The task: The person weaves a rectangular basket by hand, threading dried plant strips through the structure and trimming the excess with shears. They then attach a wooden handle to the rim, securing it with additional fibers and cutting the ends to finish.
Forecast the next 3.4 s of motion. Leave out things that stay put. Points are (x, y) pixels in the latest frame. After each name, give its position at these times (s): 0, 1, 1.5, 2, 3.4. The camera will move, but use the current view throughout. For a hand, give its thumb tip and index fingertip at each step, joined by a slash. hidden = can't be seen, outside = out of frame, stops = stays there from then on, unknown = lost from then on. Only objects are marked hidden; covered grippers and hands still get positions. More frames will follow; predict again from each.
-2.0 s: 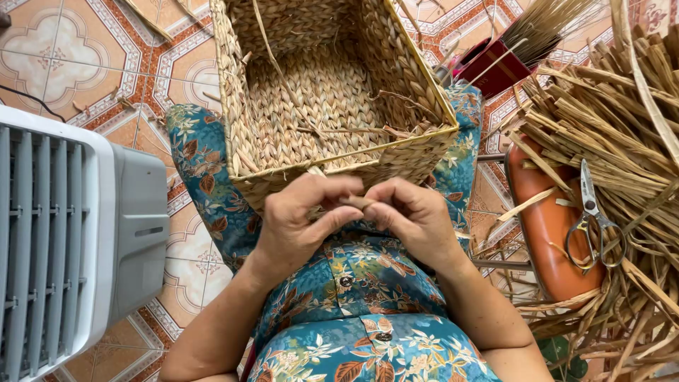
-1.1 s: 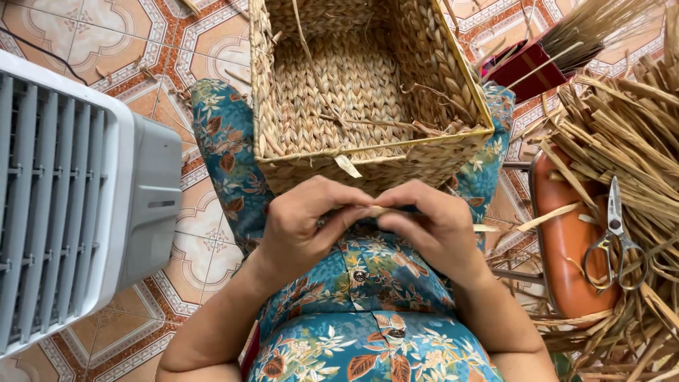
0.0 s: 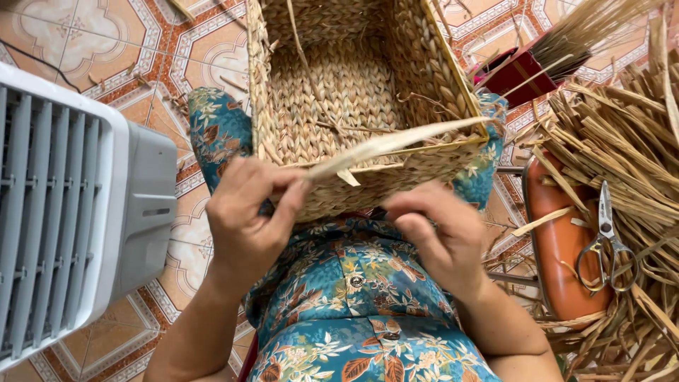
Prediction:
dried plant strip: (387, 144) (479, 165) (486, 192) hidden hidden
left hand: (307, 183)/(305, 179) (301, 280)/(296, 278) (303, 281)/(297, 279) (323, 166)/(325, 147) (333, 162)/(330, 156)
right hand: (398, 212)/(396, 189) (545, 115)/(537, 117) (615, 124)/(602, 124) (559, 196)/(570, 184) (352, 160)/(356, 145)

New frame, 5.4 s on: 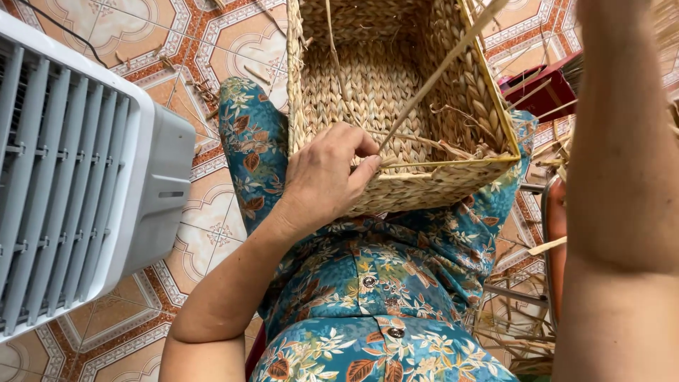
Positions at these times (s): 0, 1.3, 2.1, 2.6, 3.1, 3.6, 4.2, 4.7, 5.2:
rectangular woven basket: (390, 98) (389, 104) (391, 104) (392, 104) (390, 106) stops
dried plant strip: (467, 40) (391, 34) (361, 37) (355, 30) (352, 34) (343, 87) (344, 94) (336, 96) (351, 78)
left hand: (376, 160)/(366, 158) (363, 178)/(355, 158) (356, 177)/(353, 156) (373, 165)/(360, 158) (371, 158)/(360, 159) (362, 153)/(353, 160) stops

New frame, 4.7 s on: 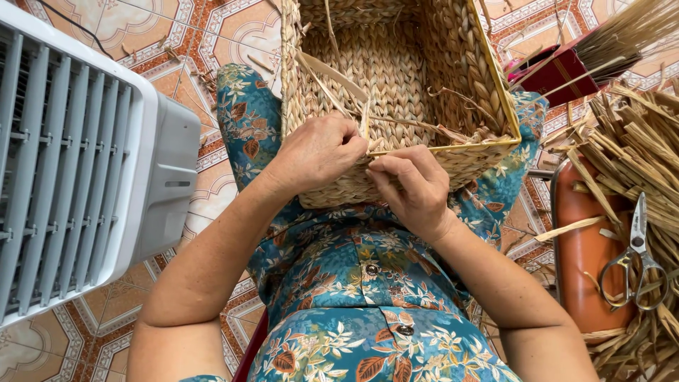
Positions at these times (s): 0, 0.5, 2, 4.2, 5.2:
rectangular woven basket: (386, 93) (390, 92) (386, 89) (390, 80) (392, 85)
dried plant strip: (331, 74) (346, 55) (510, 266) outside (381, 108)
left hand: (360, 137)/(350, 145) (362, 139)/(351, 144) (362, 140)/(350, 146) (376, 129)/(370, 136) (376, 153)/(377, 139)
right hand: (372, 167)/(379, 163) (370, 159)/(376, 159) (490, 258)/(499, 233) unknown

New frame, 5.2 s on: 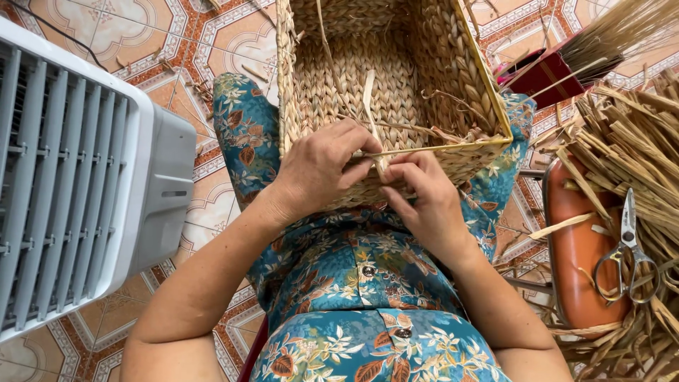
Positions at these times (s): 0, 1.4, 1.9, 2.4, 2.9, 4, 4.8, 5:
dried plant strip: (371, 117) (429, 204) (482, 233) (507, 276) (485, 289) (440, 274) (457, 79) (451, 84)
left hand: (368, 161)/(369, 147) (369, 157)/(367, 150) (381, 163)/(374, 157) (481, 252)/(480, 256) (430, 209)/(434, 212) (368, 157)/(366, 145) (387, 137)/(373, 135) (379, 146)/(374, 146)
right hand: (384, 185)/(389, 171) (428, 196)/(423, 200) (498, 247)/(487, 232) (524, 291)/(514, 275) (515, 315)/(503, 309) (416, 233)/(413, 225) (410, 163)/(401, 155) (394, 169)/(396, 141)

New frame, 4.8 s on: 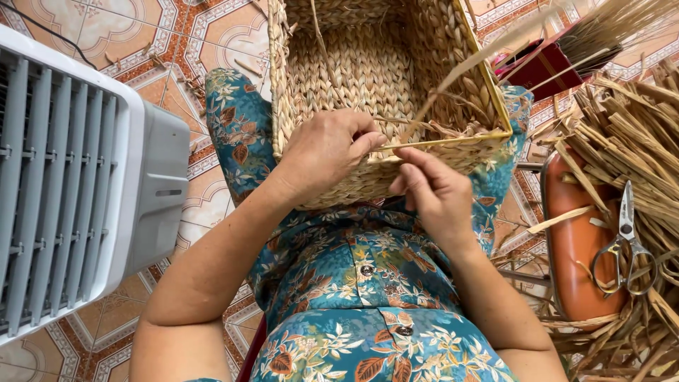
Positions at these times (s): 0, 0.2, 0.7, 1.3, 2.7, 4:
dried plant strip: (451, 79) (446, 83) (424, 191) (501, 50) (545, 110) (448, 207)
left hand: (381, 138)/(367, 135) (374, 147)/(369, 147) (373, 149)/(371, 146) (386, 150)/(379, 147) (371, 166)/(379, 143) (370, 164)/(384, 143)
right hand: (405, 164)/(396, 155) (389, 169)/(391, 141) (422, 217)/(425, 212) (616, 67)/(560, 21) (589, 144)/(521, 115) (463, 231)/(459, 223)

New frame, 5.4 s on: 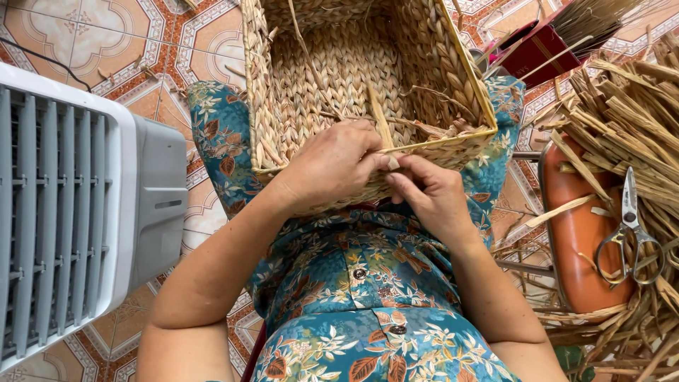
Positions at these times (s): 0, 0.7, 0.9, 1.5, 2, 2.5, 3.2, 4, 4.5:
dried plant strip: (384, 133) (551, 117) (511, 39) (441, 90) (463, 211) (513, 40) (403, 161) (414, 175) (440, 198)
left hand: (384, 162)/(372, 162) (375, 163)/(381, 146) (388, 164)/(405, 135) (390, 154)/(383, 159) (374, 162)/(389, 149) (390, 172)/(414, 133) (400, 157)/(387, 159) (396, 164)/(391, 156) (399, 168)/(394, 157)
right hand: (395, 178)/(390, 166) (590, 139)/(530, 115) (545, 74)/(489, 47) (404, 179)/(400, 159) (479, 227)/(471, 229) (552, 58)/(507, 49) (399, 182)/(406, 158) (421, 185)/(421, 179) (448, 212)/(444, 196)

